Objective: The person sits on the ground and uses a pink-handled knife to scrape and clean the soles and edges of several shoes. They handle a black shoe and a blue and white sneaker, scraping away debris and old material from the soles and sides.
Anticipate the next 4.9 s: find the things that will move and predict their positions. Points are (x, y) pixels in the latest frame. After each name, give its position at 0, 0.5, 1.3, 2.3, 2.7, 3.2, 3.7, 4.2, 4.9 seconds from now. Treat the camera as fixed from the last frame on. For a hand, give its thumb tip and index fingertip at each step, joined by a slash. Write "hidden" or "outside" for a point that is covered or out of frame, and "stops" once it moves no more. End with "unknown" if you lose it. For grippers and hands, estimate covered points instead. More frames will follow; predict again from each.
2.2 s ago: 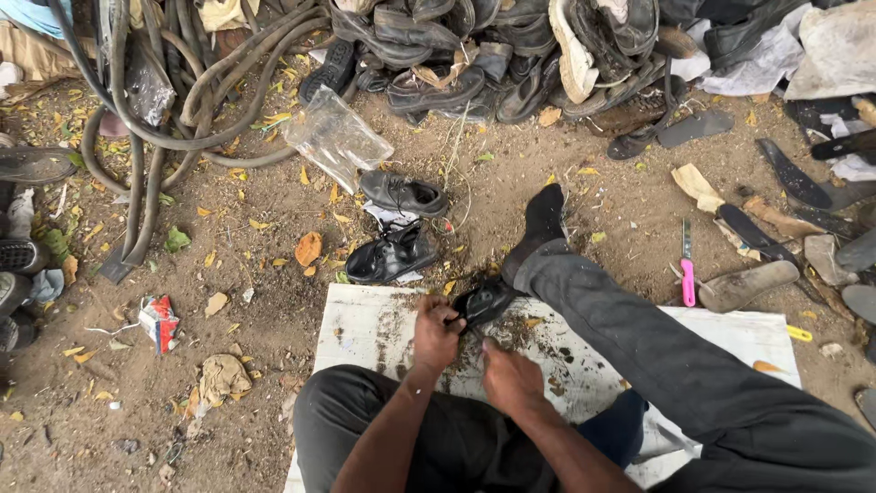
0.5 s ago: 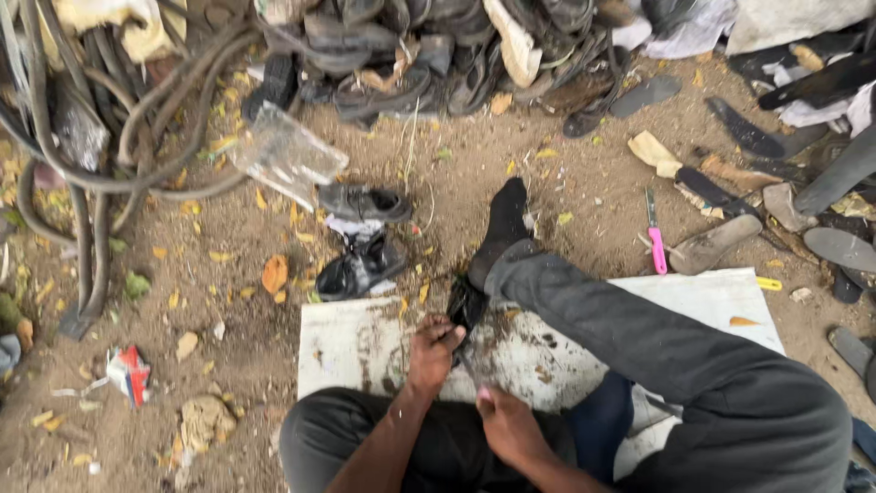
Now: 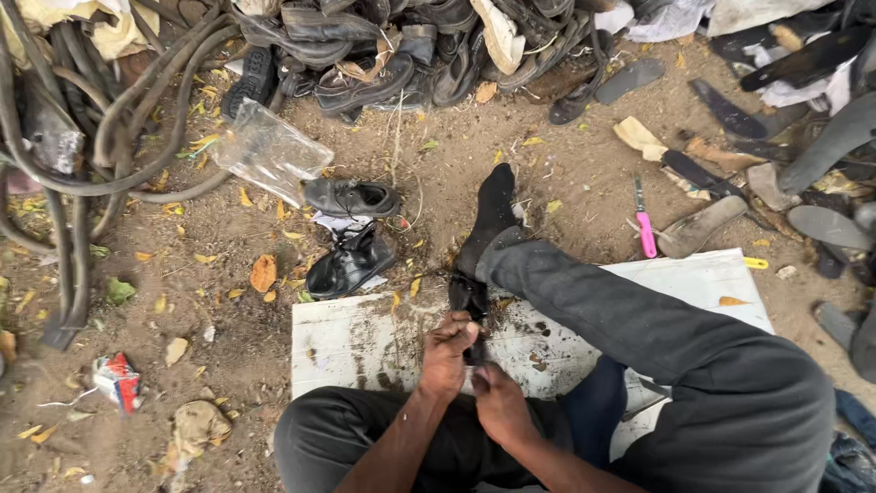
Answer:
pink-handled knife: (479, 375) (485, 387) (507, 341) (514, 364) (512, 356) (518, 377) (530, 366) (488, 312) (484, 340)
black leather shoe: (468, 307) (469, 320) (478, 331) (503, 318) (504, 314) (502, 314) (511, 316) (440, 317) (433, 320)
left hand: (478, 333)/(474, 334) (478, 329)/(481, 327) (464, 391)/(459, 366) (527, 338)/(523, 338) (519, 323)/(522, 320) (516, 316)/(519, 311) (513, 338)/(525, 330) (471, 309)/(471, 301) (470, 305)/(469, 297)
right hand: (479, 382)/(481, 380) (479, 384)/(475, 391) (505, 367)/(512, 354) (502, 379)/(497, 388) (506, 369)/(499, 378) (510, 369)/(508, 375) (522, 371)/(517, 381) (490, 319)/(487, 319) (482, 357)/(478, 362)

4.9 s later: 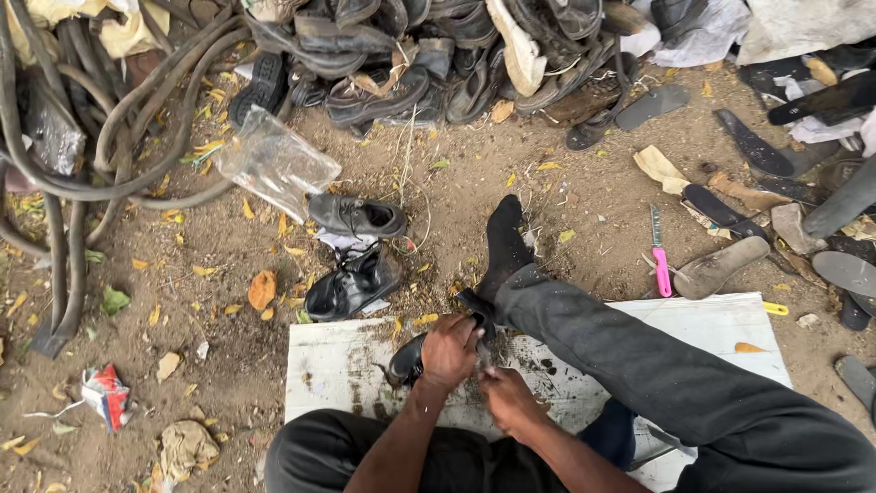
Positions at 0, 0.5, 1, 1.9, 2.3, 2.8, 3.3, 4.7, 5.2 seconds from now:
pink-handled knife: (486, 364) (477, 361) (482, 357) (473, 356) (476, 369) (468, 374) (466, 343) (485, 363) (496, 412)
black leather shoe: (435, 344) (435, 341) (442, 337) (443, 338) (442, 344) (443, 351) (441, 341) (454, 338) (456, 341)
left hand: (473, 330)/(472, 321) (466, 329)/(465, 322) (462, 303)/(454, 303) (444, 309)/(444, 308) (436, 319)/(434, 326) (438, 317)/(429, 331) (433, 310)/(429, 307) (464, 330)/(431, 308) (464, 329)/(435, 306)
right hand: (483, 382)/(478, 386) (475, 376)/(471, 381) (480, 364)/(477, 375) (473, 360)/(474, 360) (473, 384)/(475, 389) (475, 396)/(479, 403) (468, 356)/(470, 366) (485, 372)/(491, 380) (486, 402)/(492, 413)

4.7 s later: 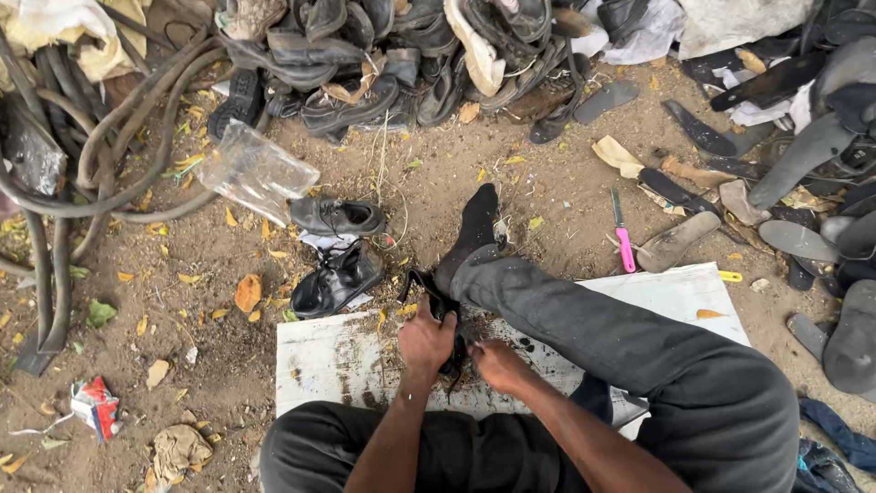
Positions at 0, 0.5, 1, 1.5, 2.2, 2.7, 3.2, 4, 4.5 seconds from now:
pink-handled knife: (472, 348) (484, 393) (457, 386) (444, 382) (461, 324) (453, 324) (447, 332) (450, 372) (456, 376)
black leather shoe: (441, 325) (443, 327) (444, 319) (436, 325) (433, 323) (434, 329) (429, 339) (434, 393) (426, 406)
left hand: (450, 316)/(418, 297) (450, 314)/(422, 295) (440, 301)/(434, 296) (419, 307)/(399, 293) (411, 325)/(392, 304) (425, 327)/(410, 333) (421, 340)/(412, 344) (430, 404)/(411, 395) (424, 422)/(411, 410)
right hand: (472, 356)/(478, 363) (474, 384)/(480, 395) (458, 394)/(457, 409) (444, 395)/(438, 402) (475, 345)/(467, 318) (459, 335)/(449, 310) (458, 351)/(446, 327) (492, 394)/(460, 367) (489, 396)/(466, 373)

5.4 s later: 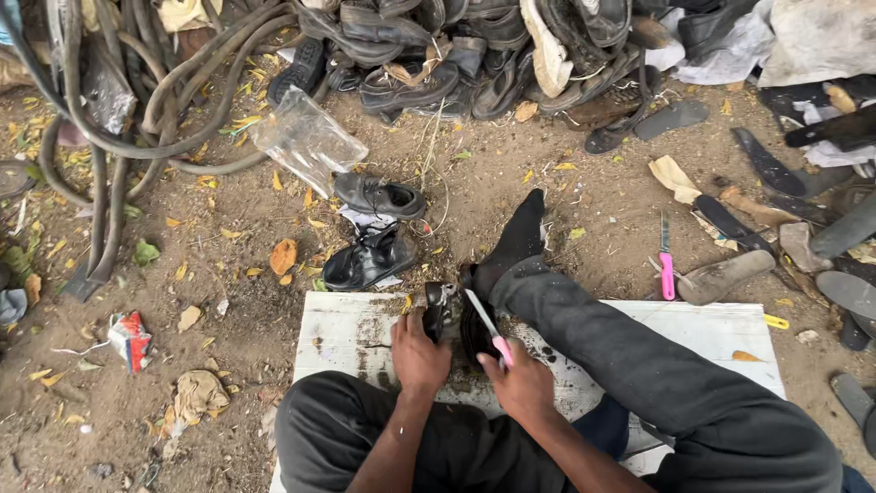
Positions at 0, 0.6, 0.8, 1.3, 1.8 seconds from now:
pink-handled knife: (493, 333) (468, 330) (459, 336) (433, 380) (415, 389)
black leather shoe: (441, 318) (448, 343) (451, 348) (426, 332) (409, 342)
left hand: (440, 335)/(416, 307) (450, 330)/(435, 328) (462, 343)/(444, 340) (438, 336)/(420, 329) (394, 332)/(399, 327)
right hand: (487, 361)/(505, 342) (479, 350)/(493, 353) (468, 358)/(483, 364) (455, 394)/(466, 391) (433, 389)/(448, 393)

